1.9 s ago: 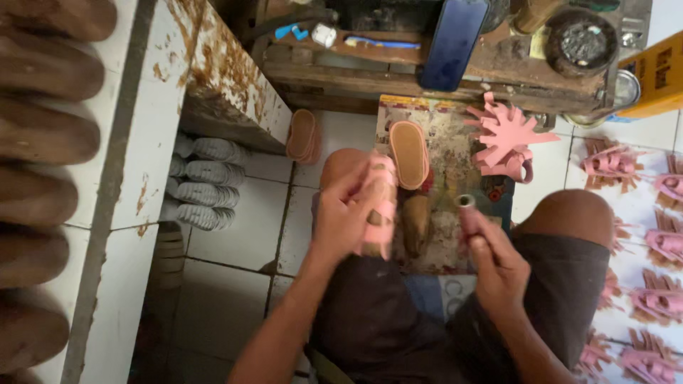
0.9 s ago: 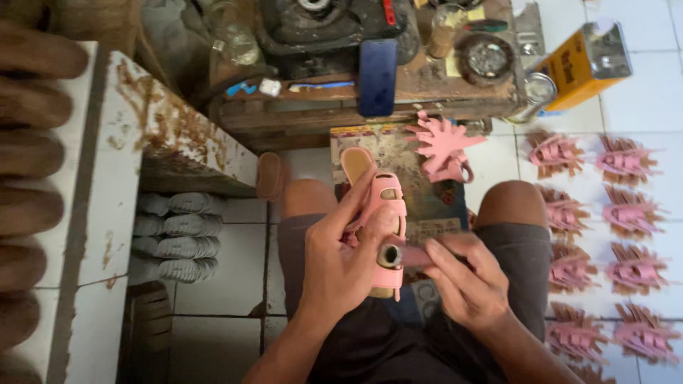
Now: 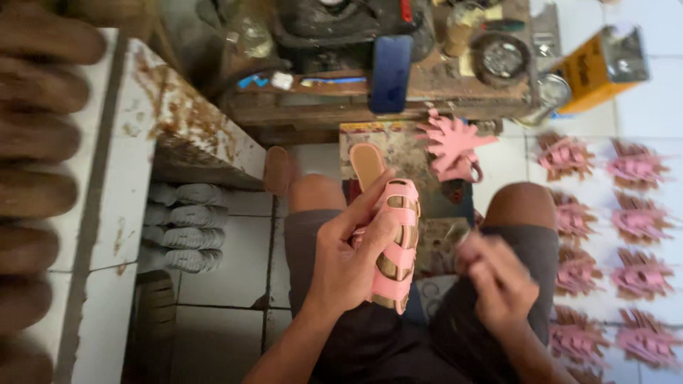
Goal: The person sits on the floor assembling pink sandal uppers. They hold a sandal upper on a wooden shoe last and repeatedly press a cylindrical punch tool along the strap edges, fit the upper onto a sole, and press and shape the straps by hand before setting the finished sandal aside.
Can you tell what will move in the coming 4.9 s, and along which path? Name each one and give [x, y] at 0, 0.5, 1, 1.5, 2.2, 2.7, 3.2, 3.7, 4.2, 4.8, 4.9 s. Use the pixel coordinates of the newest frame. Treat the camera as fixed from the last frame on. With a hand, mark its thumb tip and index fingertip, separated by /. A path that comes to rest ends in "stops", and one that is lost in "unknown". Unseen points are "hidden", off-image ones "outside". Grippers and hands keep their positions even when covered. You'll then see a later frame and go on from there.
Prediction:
pink strapped sandal on a last: [395, 245] [418, 255] [422, 262] [412, 261] [416, 234] [426, 209] [436, 211] [425, 213] [435, 202] stops
maroon cylindrical punch tool: [465, 243] [477, 227] [470, 285] [492, 230] [443, 177] [506, 210] [504, 257] [495, 251] [497, 251] [480, 267] [453, 265]
left hand: [392, 217]/[388, 175] [422, 248]/[418, 185] [432, 275]/[427, 206] [432, 301]/[413, 223] [388, 189]/[413, 181] [418, 182]/[398, 125] [440, 184]/[411, 128] [426, 180]/[398, 131] [424, 165]/[403, 127] [423, 160]/[409, 131] [427, 162]/[407, 133]
right hand: [475, 257]/[468, 233] [483, 245]/[479, 219] [486, 297]/[494, 264] [500, 244]/[486, 218] [424, 201]/[443, 169] [498, 237]/[492, 204] [509, 279]/[515, 244] [495, 264]/[508, 237] [505, 266]/[519, 240] [483, 271]/[500, 248] [468, 272]/[480, 252]

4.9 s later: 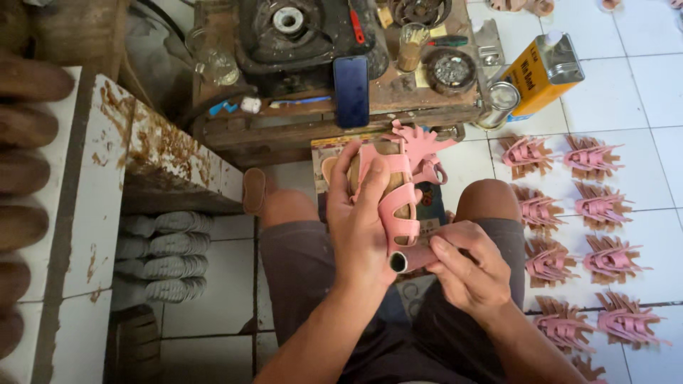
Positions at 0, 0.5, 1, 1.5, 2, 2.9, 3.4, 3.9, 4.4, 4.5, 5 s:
pink strapped sandal on a last: [393, 195] [392, 228] [393, 246] [392, 253] [388, 259] [246, 246] [222, 229] [226, 219] [227, 226] stops
maroon cylindrical punch tool: [416, 257] [463, 231] [431, 247] [459, 242] [462, 224] [420, 207] [412, 207] [405, 208] [399, 208] [401, 190] [390, 185]
pink sole with tan insole: [331, 171] [331, 171] [331, 171] [331, 171] [331, 171] [331, 171] [331, 171] [331, 171] [331, 171] [331, 171] [343, 182]
left hand: [377, 163]/[361, 140] [392, 211]/[362, 152] [398, 230]/[371, 177] [390, 241]/[371, 182] [385, 243]/[371, 184] [230, 263]/[222, 238] [214, 221]/[202, 230] [215, 212]/[217, 210] [310, 186]/[292, 170] [344, 166]/[313, 143] [345, 175]/[325, 158]
right hand: [430, 262]/[438, 241] [472, 243]/[474, 218] [443, 251]/[452, 228] [464, 255]/[473, 222] [468, 246]/[457, 218] [411, 226]/[407, 207] unknown

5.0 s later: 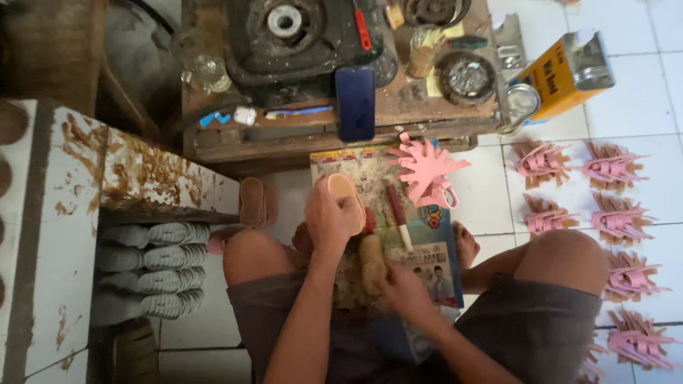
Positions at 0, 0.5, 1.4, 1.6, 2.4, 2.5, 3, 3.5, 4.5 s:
light wooden shoe last: [372, 263] [406, 268] [424, 305] [385, 274] [452, 215] [452, 204] [389, 204] [437, 295] [365, 281]
pink sole with tan insole: [345, 203] [358, 257] [409, 288] [371, 258] [370, 216] [370, 211] [369, 188] [426, 281] [352, 272]
pink star-shaped sandal upper: [428, 166] [428, 166] [428, 166] [428, 166] [429, 152] [473, 128] [453, 240] [478, 297] [498, 283]
left hand: [347, 196]/[326, 177] [350, 260]/[342, 235] [451, 366]/[399, 256] [404, 316]/[351, 243] [446, 245]/[466, 193] [441, 234]/[458, 187] [398, 230]/[351, 174] [472, 380]/[420, 247] [381, 298]/[344, 244]
right hand: [375, 276]/[383, 252] [410, 295]/[415, 253] [437, 334]/[456, 303] [424, 297]/[426, 263] [456, 160]/[454, 156] [494, 141]/[490, 139] [454, 247]/[461, 226] [444, 323]/[474, 296] [512, 298]/[517, 295]

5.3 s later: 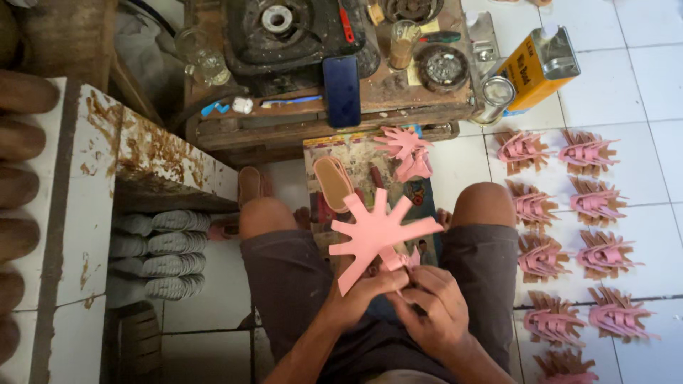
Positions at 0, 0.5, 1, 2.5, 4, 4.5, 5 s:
light wooden shoe last: [386, 267] [401, 309] [406, 349] [404, 378] [402, 380] outside outside
pink sole with tan insole: hidden hidden hidden [402, 359] [401, 361] [395, 363] outside
pink star-shaped sandal upper: [376, 234] [399, 282] [409, 334] [400, 362] [397, 365] [394, 366] outside
left hand: [397, 282]/[398, 223] [415, 341]/[438, 279] [362, 373]/[363, 298] [395, 383]/[394, 353] outside/[399, 356] outside/[389, 359] outside/[361, 369]
right hand: [391, 292]/[410, 290] [420, 298]/[417, 284] [427, 357]/[421, 343] outside/[404, 364] outside/[396, 352] outside/[390, 347] outside

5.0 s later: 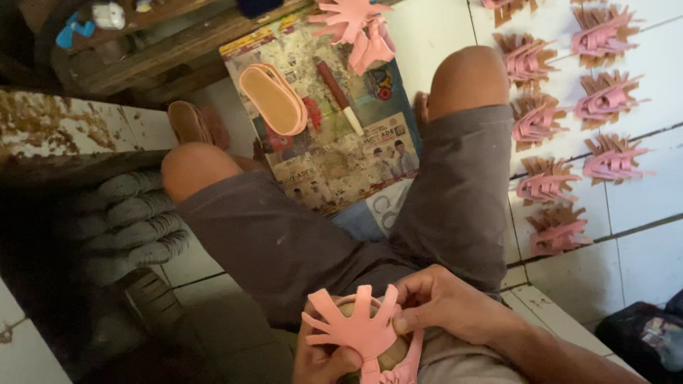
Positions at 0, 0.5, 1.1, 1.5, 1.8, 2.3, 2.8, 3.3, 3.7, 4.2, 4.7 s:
light wooden shoe last: [371, 341] [365, 340] [358, 352] [357, 353] [363, 346] [419, 313] [444, 314] [387, 290] [419, 307] [448, 322] [449, 332]
pink sole with tan insole: [361, 315] [357, 317] [352, 330] [353, 332] [375, 321] [409, 303] [444, 285] [386, 252] [423, 271] [450, 293] [448, 302]
pink star-shaped sandal upper: [362, 332] [356, 336] [348, 352] [349, 355] [367, 343] [422, 303] [448, 308] [384, 277] [422, 301] [455, 315] [453, 340]
left hand: [360, 346]/[352, 297] [347, 350]/[343, 302] [344, 350]/[342, 304] [342, 354]/[342, 306] [360, 342]/[358, 293] [396, 332]/[399, 296] [386, 313]/[394, 315] [348, 279]/[366, 265] [377, 307]/[388, 305] [400, 313]/[405, 317] [403, 332]/[441, 238]
right hand: [399, 324]/[392, 322] [399, 319]/[394, 326] [388, 338]/[385, 336] [387, 344]/[383, 339] [397, 339]/[349, 270] [432, 322]/[420, 277] [475, 323]/[461, 240] [396, 290]/[378, 248] [443, 300]/[405, 261] [483, 325]/[443, 279] [465, 337]/[442, 256]

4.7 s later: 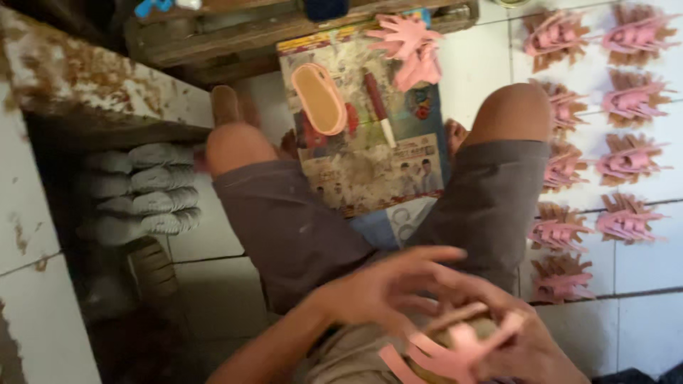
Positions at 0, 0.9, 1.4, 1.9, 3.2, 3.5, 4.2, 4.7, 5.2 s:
light wooden shoe last: [454, 347] [407, 334] [412, 336] [410, 337] [407, 360] [381, 335] [376, 347] [386, 335] [390, 337]
pink sole with tan insole: [457, 318] [405, 311] [415, 315] hidden hidden [380, 315] [373, 330] [387, 314] [388, 316]
pink star-shaped sandal upper: [457, 355] [417, 332] [421, 339] [417, 340] [416, 358] [384, 337] [381, 353] [390, 341] [394, 340]
left hand: [420, 331]/[464, 252] [403, 330]/[403, 305] [412, 349]/[410, 313] [405, 347]/[402, 316] [396, 355]/[398, 337] [361, 332]/[368, 307] [371, 347]/[368, 307] [373, 337]/[379, 310] [385, 345]/[389, 315]
right hand: [470, 354]/[457, 274] [414, 288]/[425, 291] [414, 295]/[429, 300] [430, 315]/[425, 298] [443, 360]/[421, 345] [432, 318]/[395, 296] [398, 323]/[391, 319] [426, 316]/[388, 288] [412, 298]/[415, 309]

